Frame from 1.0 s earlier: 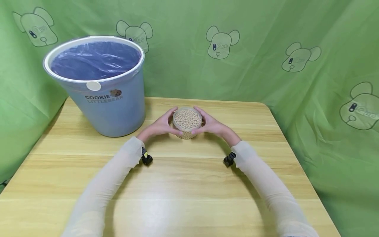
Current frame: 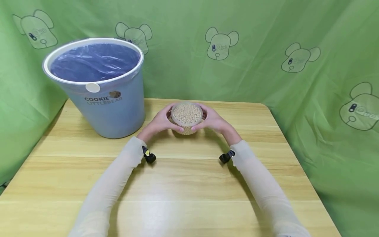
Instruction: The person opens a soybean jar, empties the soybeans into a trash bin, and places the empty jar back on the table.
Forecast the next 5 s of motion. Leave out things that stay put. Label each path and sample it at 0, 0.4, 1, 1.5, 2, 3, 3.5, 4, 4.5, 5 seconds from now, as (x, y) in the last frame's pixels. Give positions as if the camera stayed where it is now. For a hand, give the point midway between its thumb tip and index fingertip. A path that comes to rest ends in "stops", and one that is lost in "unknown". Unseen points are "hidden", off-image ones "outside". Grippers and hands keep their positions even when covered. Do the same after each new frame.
clear plastic jar: (187, 119) (184, 105) (177, 98) (176, 98) (178, 99) (176, 98) (177, 100) (177, 99) (178, 101) (178, 105)
round translucent lid: (187, 114) (185, 99) (178, 93) (178, 93) (179, 95) (177, 93) (178, 96) (179, 94) (180, 97) (187, 94)
soybeans: (187, 117) (185, 102) (178, 95) (177, 96) (179, 97) (177, 95) (178, 98) (178, 97) (178, 100) (177, 104)
left hand: (191, 117) (189, 102) (184, 96) (184, 97) (187, 99) (185, 97) (185, 100) (186, 99) (186, 101) (187, 103)
right hand: (201, 116) (199, 103) (194, 95) (189, 93) (189, 95) (187, 94) (187, 96) (188, 94) (188, 97) (194, 96)

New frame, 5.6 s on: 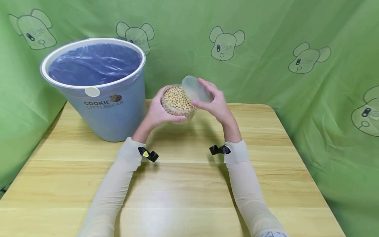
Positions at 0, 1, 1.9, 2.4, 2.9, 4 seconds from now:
clear plastic jar: (178, 104) (173, 97) (172, 98) (173, 98) (174, 96) (157, 58)
round translucent lid: (197, 91) (203, 109) (197, 123) (197, 123) stops
soybeans: (178, 103) (173, 95) (172, 96) (173, 96) (174, 93) (157, 55)
left hand: (188, 102) (180, 95) (180, 96) (181, 96) (182, 94) (168, 56)
right hand: (205, 91) (213, 107) (206, 122) unknown

